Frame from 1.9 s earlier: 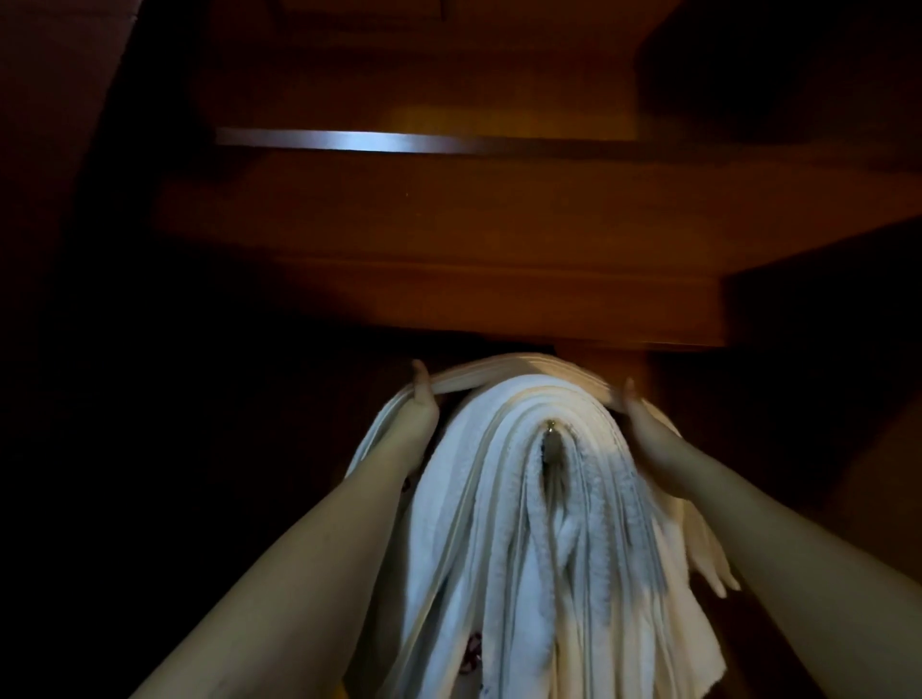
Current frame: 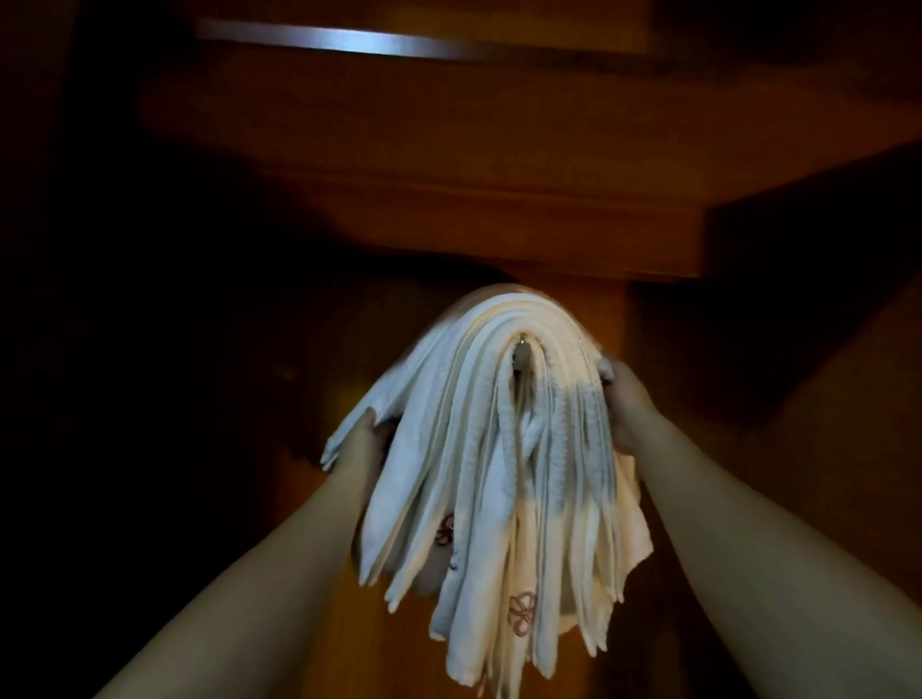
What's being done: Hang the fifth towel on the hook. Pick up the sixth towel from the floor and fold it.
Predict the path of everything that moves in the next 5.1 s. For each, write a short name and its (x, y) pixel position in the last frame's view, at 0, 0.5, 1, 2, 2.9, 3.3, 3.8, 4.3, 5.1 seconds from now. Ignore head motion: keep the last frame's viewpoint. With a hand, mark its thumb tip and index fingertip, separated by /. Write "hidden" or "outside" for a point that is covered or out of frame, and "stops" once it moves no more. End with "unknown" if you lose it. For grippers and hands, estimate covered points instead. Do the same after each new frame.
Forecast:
left hand: (395, 446)/(413, 459) (297, 508)/(320, 534) outside unknown
right hand: (597, 355)/(576, 371) (657, 519)/(640, 543) outside unknown

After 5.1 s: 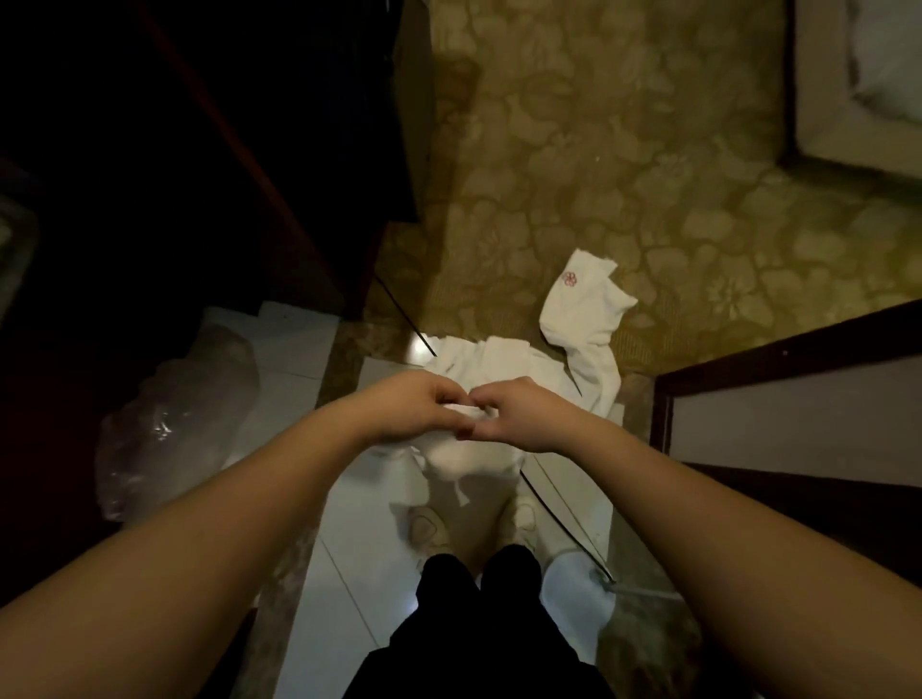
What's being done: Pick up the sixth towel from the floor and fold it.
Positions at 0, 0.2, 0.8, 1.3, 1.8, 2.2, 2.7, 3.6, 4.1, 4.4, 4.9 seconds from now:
white hand towel with red flower: (468, 450) (422, 440) (251, 646) hidden hidden hidden hidden hidden hidden hidden hidden
left hand: (474, 422)/(475, 415) (363, 453)/(370, 433) unknown
right hand: (455, 432)/(469, 422) (448, 412)/(478, 415) outside unknown

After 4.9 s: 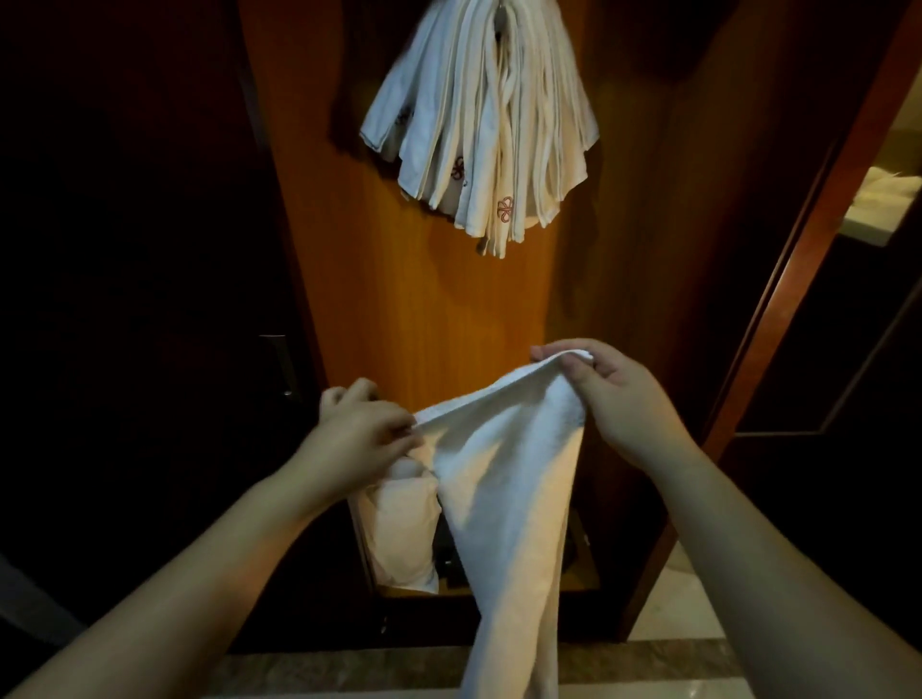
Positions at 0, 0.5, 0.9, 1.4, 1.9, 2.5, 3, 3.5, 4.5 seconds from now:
white hand towel with red flower: (516, 512) (488, 502) (471, 490) (461, 457) (462, 515) (467, 521) (465, 556) (465, 606) (487, 492)
left hand: (423, 431)/(416, 436) (385, 372)/(389, 370) (387, 368)/(378, 366) (349, 304)/(357, 298) (367, 366)/(384, 361) (380, 410)/(402, 412) (449, 503)/(466, 508) (455, 494)/(459, 469) (458, 396)/(480, 382)
right hand: (556, 349)/(532, 351) (564, 371)/(547, 374) (556, 367)/(556, 369) (580, 286)/(575, 295) (559, 408)/(522, 397) (536, 390)/(509, 389) (476, 484)/(464, 498) (461, 479)/(437, 466) (495, 319)/(462, 332)

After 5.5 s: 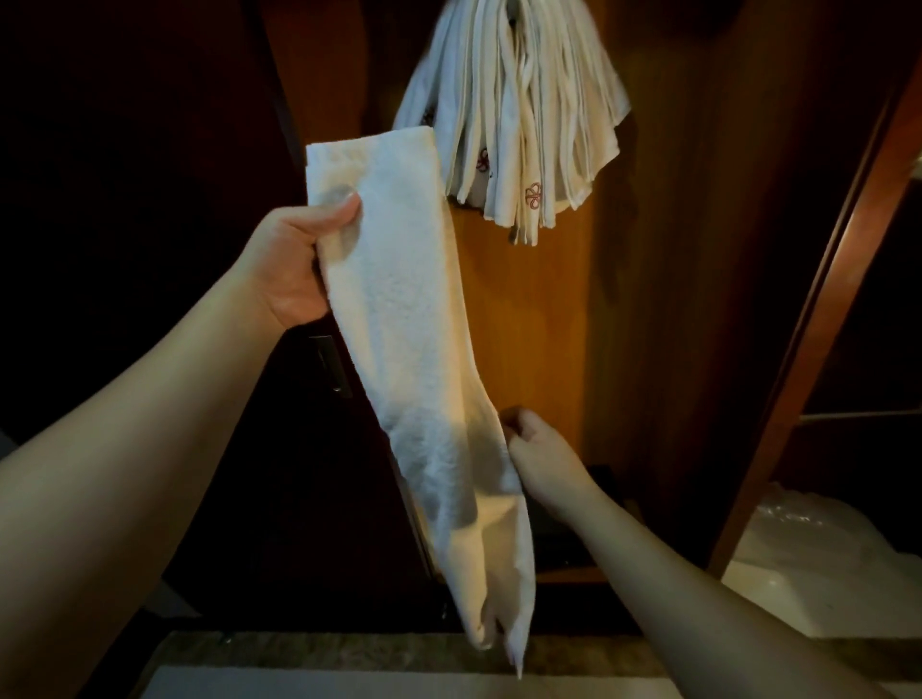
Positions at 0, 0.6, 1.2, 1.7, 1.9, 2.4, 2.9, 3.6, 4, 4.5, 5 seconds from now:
white hand towel with red flower: (429, 389) (476, 375) (471, 367) (461, 368) (454, 338) (456, 349) (477, 362) (492, 401) (509, 393) (517, 276) (566, 225)
left hand: (364, 205)/(394, 199) (375, 194)/(374, 192) (411, 201)/(413, 194) (404, 180)/(400, 178) (382, 139)/(402, 134) (408, 156)/(413, 155) (368, 156)/(371, 154) (396, 198)/(383, 207) (417, 237)/(416, 271) (520, 352)/(486, 308) (432, 375)/(429, 371)
right hand: (485, 419)/(483, 421) (552, 372)/(541, 375) (540, 402)/(529, 407) (515, 421)/(530, 384) (530, 402)/(534, 383) (486, 417)/(489, 422) (523, 374)/(500, 380) (524, 473)/(504, 462) (527, 376)/(494, 393) (519, 238)/(530, 254) (587, 192)/(612, 200)

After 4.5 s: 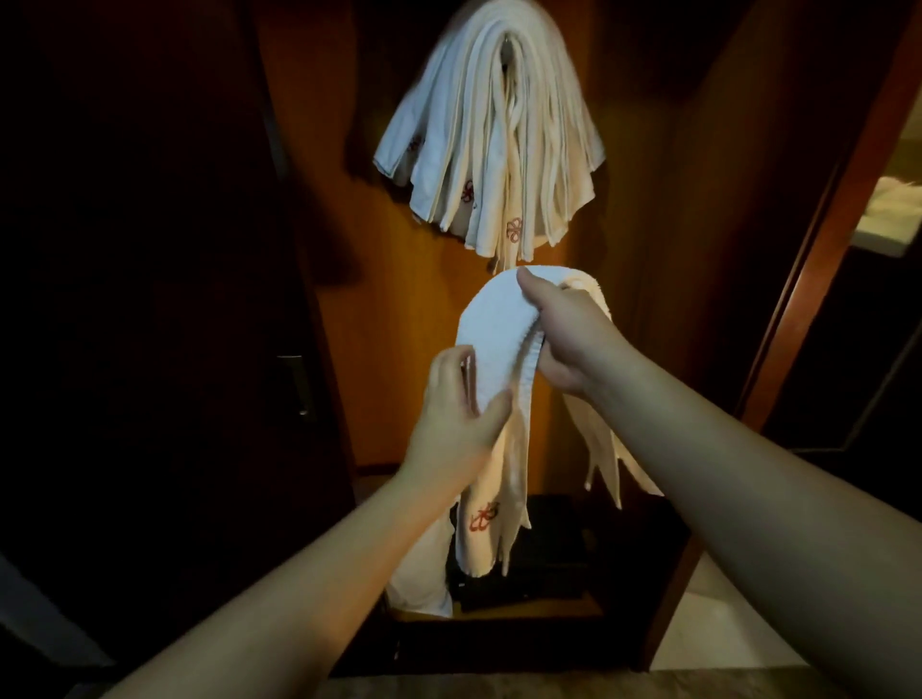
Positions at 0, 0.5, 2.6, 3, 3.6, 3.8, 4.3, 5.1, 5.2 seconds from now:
white hand towel with red flower: (507, 310) (555, 264) (520, 269) (503, 200) (508, 158) (488, 185) (469, 239) (511, 217) (533, 199)
left hand: (508, 387)/(475, 340) (412, 405)/(410, 401) (347, 451)/(371, 437) (444, 332)/(501, 344) (351, 254)/(418, 258) (326, 246)/(360, 251) (305, 213)/(299, 231) (308, 176)/(317, 189) (308, 171)/(313, 184)
right hand: (511, 274)/(518, 288) (577, 234)/(598, 243) (573, 234)/(579, 231) (507, 197)/(512, 195) (542, 127)/(550, 132) (542, 169)/(541, 172) (635, 229)/(661, 251) (712, 221)/(690, 240) (748, 196)/(729, 209)

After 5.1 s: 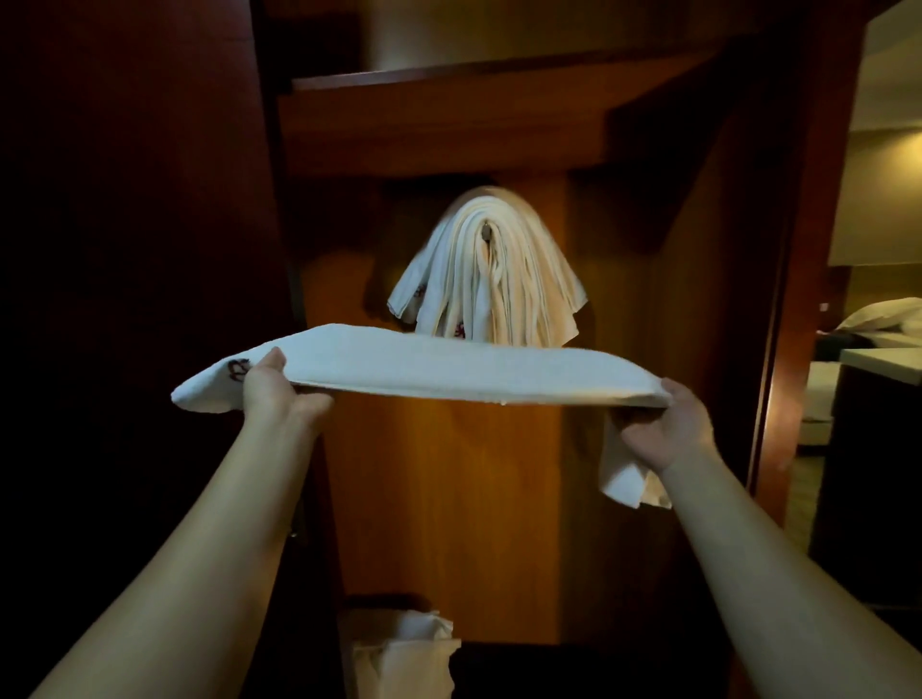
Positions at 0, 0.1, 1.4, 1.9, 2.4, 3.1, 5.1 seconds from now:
white hand towel with red flower: (468, 369) (486, 355) (486, 191) (482, 189) (478, 188) (487, 184) (486, 184)
right hand: (649, 373)/(639, 386) (676, 353)/(666, 361) (582, 203)/(596, 206) unknown

